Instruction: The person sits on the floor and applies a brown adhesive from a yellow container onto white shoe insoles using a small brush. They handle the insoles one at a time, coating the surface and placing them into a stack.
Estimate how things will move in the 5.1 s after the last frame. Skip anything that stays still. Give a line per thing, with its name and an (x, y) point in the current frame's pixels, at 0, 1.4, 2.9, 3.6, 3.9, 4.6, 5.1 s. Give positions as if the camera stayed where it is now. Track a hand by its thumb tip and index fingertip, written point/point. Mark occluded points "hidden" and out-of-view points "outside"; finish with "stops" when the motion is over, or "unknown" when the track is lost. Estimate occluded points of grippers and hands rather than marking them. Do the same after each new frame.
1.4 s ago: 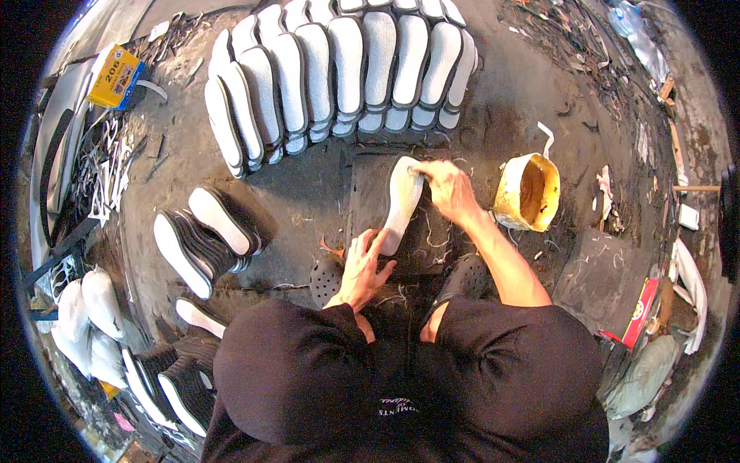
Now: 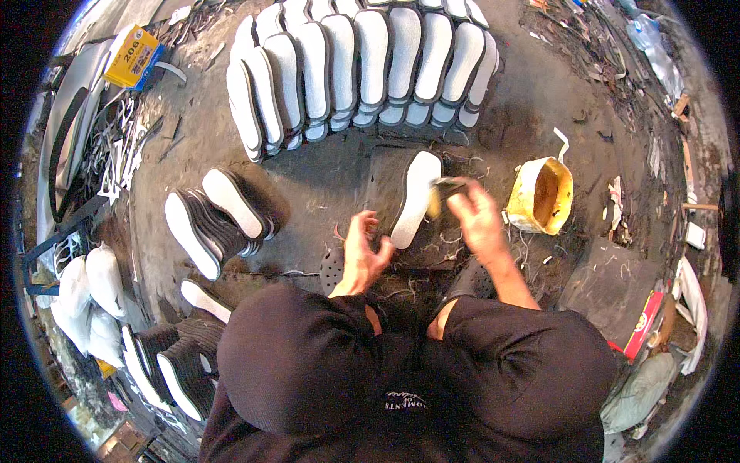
small glue brush: (443, 192) (566, 201) (398, 183) (430, 189) (436, 181) (400, 231) (567, 199)
white insole with black edge: (232, 203) (232, 203) (411, 209) (418, 197) stops
left hand: (392, 238)/(380, 210) (278, 147)/(245, 140) (401, 266)/(402, 232) (402, 257)/(401, 224) (399, 255)/(397, 225) (369, 238)/(368, 226) (413, 251)/(397, 211)
right hand: (463, 200)/(462, 189) (571, 204)/(579, 196) (410, 177)/(396, 177) (442, 202)/(428, 191) (441, 187)/(431, 176) (412, 234)/(400, 226) (558, 200)/(560, 186)

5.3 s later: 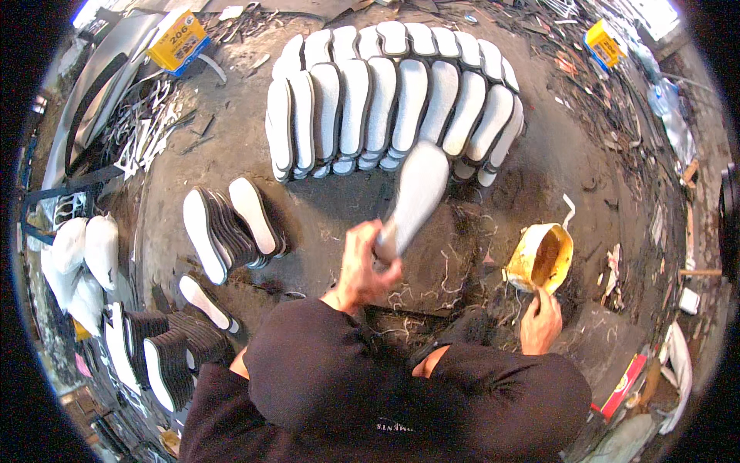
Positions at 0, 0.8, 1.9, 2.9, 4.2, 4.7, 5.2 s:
small glue brush: (539, 294) (568, 276) (428, 232) (451, 203) (390, 287) (546, 282) (544, 293)
white insole with black edge: (414, 199) (371, 40) stops
white insole with black edge: (252, 214) (252, 214) (414, 253) (431, 240) (424, 240) (423, 238) (322, 36)
left hand: (395, 256)/(377, 219) (296, 157)/(270, 145) (408, 302)/(412, 265) (408, 293)/(414, 261) (364, 270)/(365, 252) (408, 286)/(398, 246) (344, 53)/(309, 41)
right hand: (538, 299)/(541, 284) (566, 277)/(574, 268) (436, 235)/(441, 227) (459, 213)/(446, 200) (407, 291)/(393, 281) (544, 291)/(552, 274) (548, 298)/(554, 286)

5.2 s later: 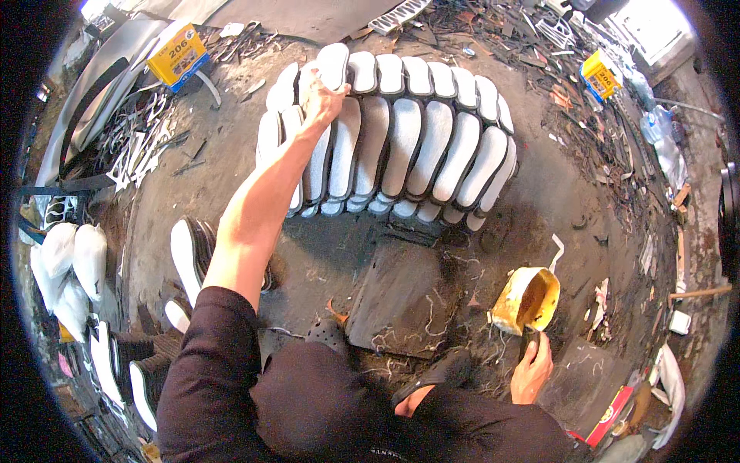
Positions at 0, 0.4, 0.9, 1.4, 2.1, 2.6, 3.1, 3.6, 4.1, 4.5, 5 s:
small glue brush: (533, 340) (567, 316) (559, 322) (431, 279) (434, 279) (405, 317) (396, 275) (385, 327) (536, 328) (540, 347) (556, 305)
white insole with black edge: (333, 67) (353, 78) stops
white insole with black edge: (257, 242) (257, 242) (260, 236) (410, 291) (411, 289) (419, 283) (414, 289) (420, 284) (415, 267) (317, 64) (329, 83)
left hand: (354, 87)/(319, 71) (290, 200)/(272, 187) (289, 260)/(268, 248) (394, 340)/(399, 308) (392, 339)/(399, 310) (389, 332)/(394, 306) (392, 331)/(394, 306) (361, 309)/(364, 294) (392, 311)/(383, 275) (333, 87)/(300, 74) (272, 232)/(246, 221)
right hand: (537, 346)/(544, 334) (562, 313)/(573, 302) (559, 329)/(560, 325) (432, 277)/(440, 275) (445, 291)/(432, 277) (424, 323)/(411, 313) (409, 268)/(398, 263) (400, 332)/(388, 321) (536, 337)/(544, 321) (542, 353)/(550, 340) (554, 310)/(564, 298)

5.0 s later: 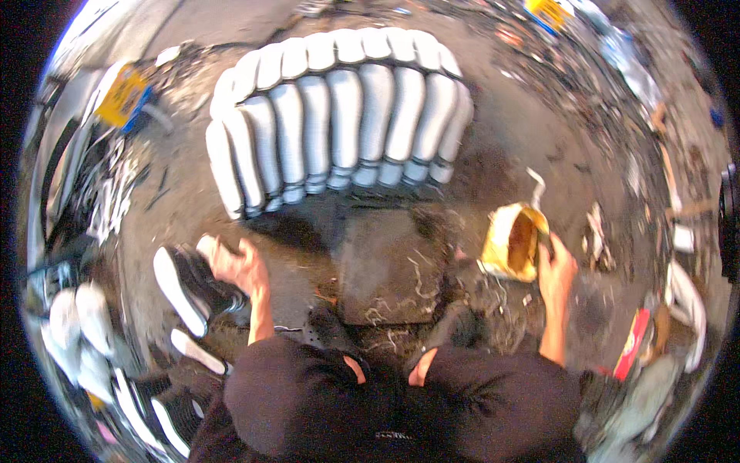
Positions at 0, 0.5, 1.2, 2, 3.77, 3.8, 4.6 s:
small glue brush: (545, 242) (555, 249) (404, 251) (411, 216) (403, 225) (400, 233) (531, 280)
white insole with black edge: (220, 259) (239, 266) (390, 269) (394, 262) (396, 266) (395, 266) (386, 256)
left hand: (245, 238)/(219, 235) (261, 262)/(229, 259) (390, 317)/(391, 280) (386, 319)/(390, 282) (383, 309)/(377, 280) (381, 307)/(375, 278) (388, 301)/(374, 264)
right hand: (544, 247)/(551, 233) (561, 257)/(558, 250) (412, 243)/(419, 231) (415, 223)/(407, 212) (409, 228)/(397, 222) (406, 237)/(395, 231) (530, 290)/(532, 273)

